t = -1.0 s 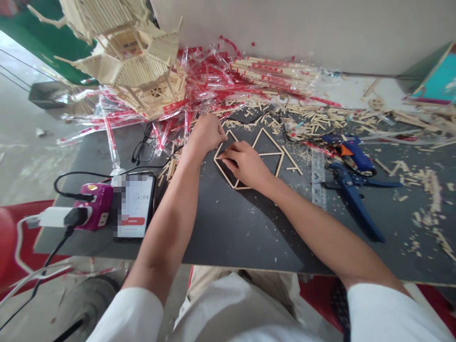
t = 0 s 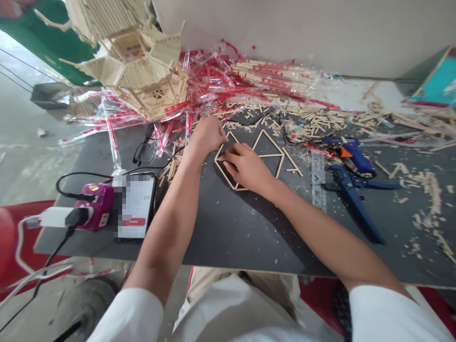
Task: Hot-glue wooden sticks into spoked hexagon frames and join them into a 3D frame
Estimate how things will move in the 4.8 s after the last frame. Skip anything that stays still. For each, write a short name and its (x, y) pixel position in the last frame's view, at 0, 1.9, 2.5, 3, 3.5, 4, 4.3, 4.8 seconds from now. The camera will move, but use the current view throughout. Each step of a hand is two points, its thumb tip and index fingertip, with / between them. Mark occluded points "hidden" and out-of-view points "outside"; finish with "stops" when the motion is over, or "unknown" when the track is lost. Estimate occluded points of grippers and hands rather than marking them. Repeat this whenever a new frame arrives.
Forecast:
blue hot glue gun: (352, 153) (346, 148) (355, 139) (356, 95) outside (356, 80) (280, 99) (270, 106)
right hand: (226, 161)/(218, 161) (331, 145)/(354, 140) (318, 139)/(335, 141) (330, 121)/(345, 118) (409, 86)/(420, 72) (310, 112)/(332, 97) (272, 117)/(280, 106) (266, 123)/(270, 114)

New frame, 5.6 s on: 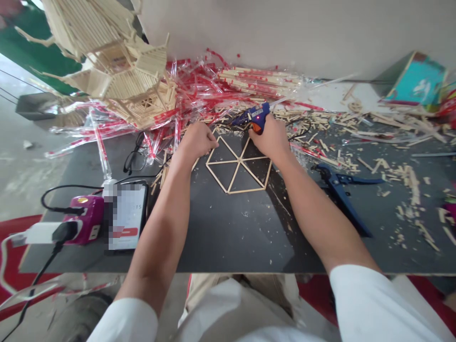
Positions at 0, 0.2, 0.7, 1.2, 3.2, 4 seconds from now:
blue hot glue gun: (256, 117) (255, 119) (248, 123) (254, 125) (273, 106) (248, 116)
right hand: (250, 130)/(258, 123) (251, 132)/(262, 121) (248, 127)/(247, 123) (227, 145)/(229, 148) (265, 113)/(275, 114) (253, 132)/(254, 121)

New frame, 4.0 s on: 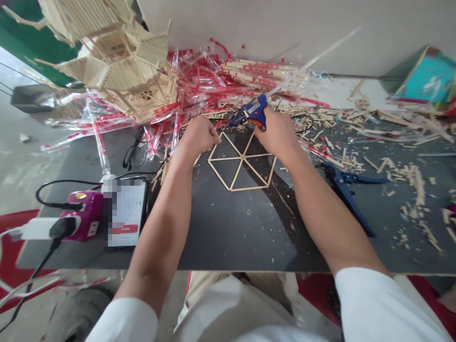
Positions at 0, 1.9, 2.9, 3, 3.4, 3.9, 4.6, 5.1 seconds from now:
blue hot glue gun: (252, 111) (241, 138) stops
right hand: (257, 128)/(258, 117) (246, 152)/(246, 146) stops

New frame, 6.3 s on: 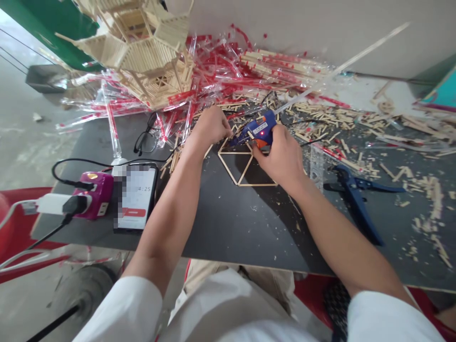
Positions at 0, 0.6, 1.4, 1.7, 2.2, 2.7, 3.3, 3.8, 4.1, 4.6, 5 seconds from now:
blue hot glue gun: (259, 129) (255, 131) (253, 132) (255, 131) (290, 118) (309, 135) (302, 134) stops
right hand: (254, 146)/(263, 134) (257, 146)/(257, 135) (258, 147)/(255, 137) (259, 146)/(257, 136) (274, 137)/(292, 126) (265, 143)/(262, 140) (227, 166)/(226, 155) (224, 168)/(226, 156) (227, 170)/(227, 154) stops

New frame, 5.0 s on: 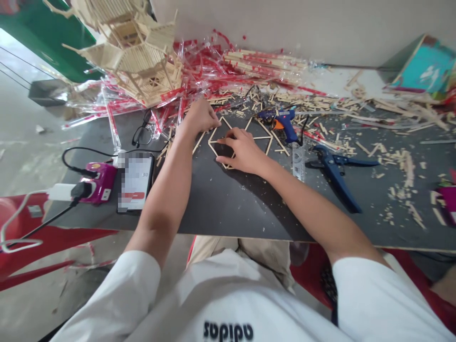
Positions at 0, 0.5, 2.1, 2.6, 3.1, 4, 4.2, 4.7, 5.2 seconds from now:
blue hot glue gun: (284, 120) (284, 120) (289, 113) (304, 115) (319, 117) stops
left hand: (220, 126)/(217, 124) (220, 126)/(218, 126) (219, 125)/(218, 126) (220, 125)/(218, 126) (219, 125)/(218, 126) (220, 126)/(218, 126) (219, 126)/(218, 126) (218, 127)/(215, 130) (215, 131)/(212, 133)
right hand: (218, 158)/(216, 142) (219, 153)/(216, 142) (284, 128)/(297, 118) unknown

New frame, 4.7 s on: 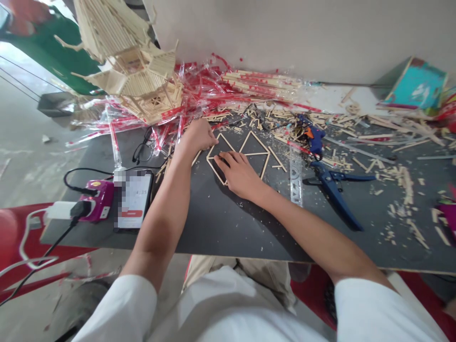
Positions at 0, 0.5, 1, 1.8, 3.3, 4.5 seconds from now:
left hand: (216, 143)/(214, 146) (213, 147)/(210, 149) (213, 148)/(213, 149) (211, 147)/(212, 149) (210, 154)/(213, 147) (210, 156)/(214, 148)
right hand: (226, 174)/(214, 158) (226, 173)/(214, 158) (226, 174)/(215, 158) (227, 176)/(215, 158) (228, 170)/(214, 157) (276, 157)/(279, 161)

